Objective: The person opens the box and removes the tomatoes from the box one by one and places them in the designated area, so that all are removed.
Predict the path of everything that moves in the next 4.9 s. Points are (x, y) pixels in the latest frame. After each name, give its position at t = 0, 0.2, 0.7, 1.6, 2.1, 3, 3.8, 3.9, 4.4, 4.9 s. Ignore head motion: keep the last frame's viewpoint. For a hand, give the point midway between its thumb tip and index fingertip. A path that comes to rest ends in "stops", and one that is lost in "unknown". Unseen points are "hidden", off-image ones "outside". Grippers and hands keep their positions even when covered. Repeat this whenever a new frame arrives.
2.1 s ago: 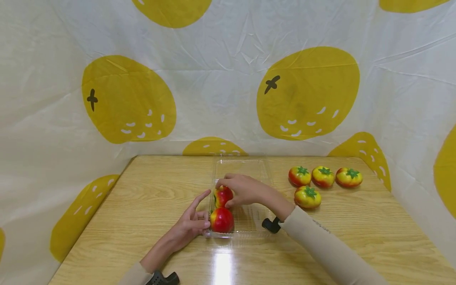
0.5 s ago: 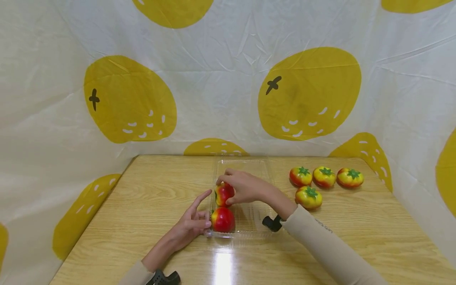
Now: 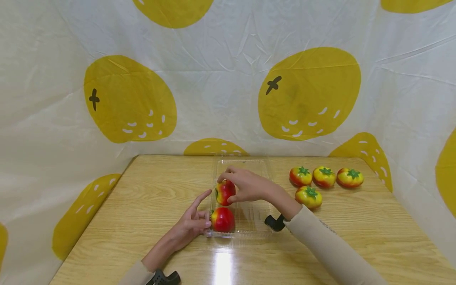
red and yellow toy tomato: (226, 192) (227, 190) (231, 184) (246, 181) (258, 182) (281, 186) (294, 184) (296, 184) (299, 183) (305, 181)
right hand: (227, 194) (229, 191) (235, 185) (252, 180) (265, 181) (286, 186) (299, 186) (299, 186) (303, 185) (309, 182)

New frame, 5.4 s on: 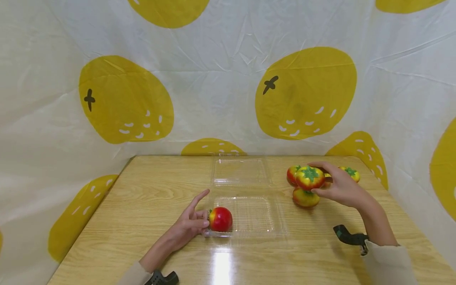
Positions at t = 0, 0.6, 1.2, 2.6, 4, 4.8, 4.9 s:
red and yellow toy tomato: (310, 177) (317, 178) (322, 179) (331, 187) (331, 192) stops
right hand: (315, 179) (323, 179) (328, 180) (337, 188) (337, 193) stops

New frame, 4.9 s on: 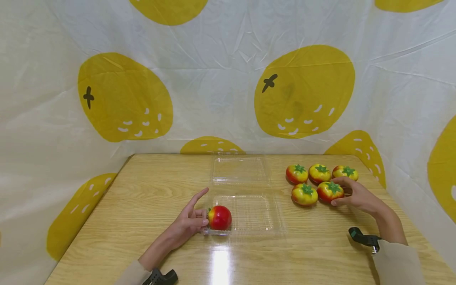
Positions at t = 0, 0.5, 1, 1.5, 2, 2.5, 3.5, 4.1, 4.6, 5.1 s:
right hand: (337, 193) (337, 191) (336, 191) (336, 192) (336, 192) (336, 191) (338, 188) (339, 183) (337, 181) (333, 178)

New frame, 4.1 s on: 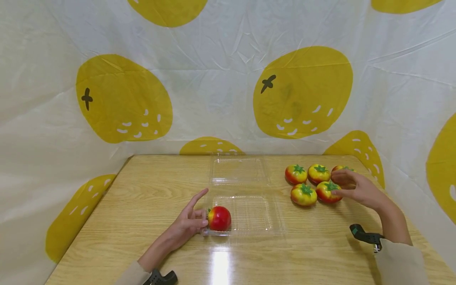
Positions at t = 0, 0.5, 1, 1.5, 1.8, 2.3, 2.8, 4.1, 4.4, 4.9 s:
right hand: (338, 184) (336, 181) (332, 178) (325, 176) (323, 176) (316, 176) (307, 177) (276, 189) (268, 192) (257, 195)

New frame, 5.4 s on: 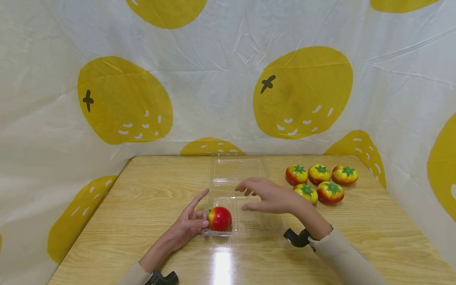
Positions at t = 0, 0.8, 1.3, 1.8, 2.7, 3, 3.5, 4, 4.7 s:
red and yellow toy tomato: (220, 219) (220, 219) (220, 219) (220, 219) (224, 219) (224, 218) (226, 213) (229, 210) (238, 206)
right hand: (243, 201) (227, 204) (224, 212) (221, 217) (224, 219) (223, 218) (225, 214) (229, 211) (238, 207)

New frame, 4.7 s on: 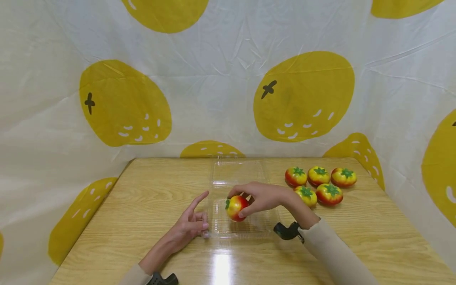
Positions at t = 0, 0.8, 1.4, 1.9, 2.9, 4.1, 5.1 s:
red and yellow toy tomato: (238, 208) (246, 205) (256, 202) (264, 197) (273, 195) (295, 185) (307, 181)
right hand: (238, 209) (248, 206) (259, 201) (268, 197) (279, 196) (302, 185) (315, 181)

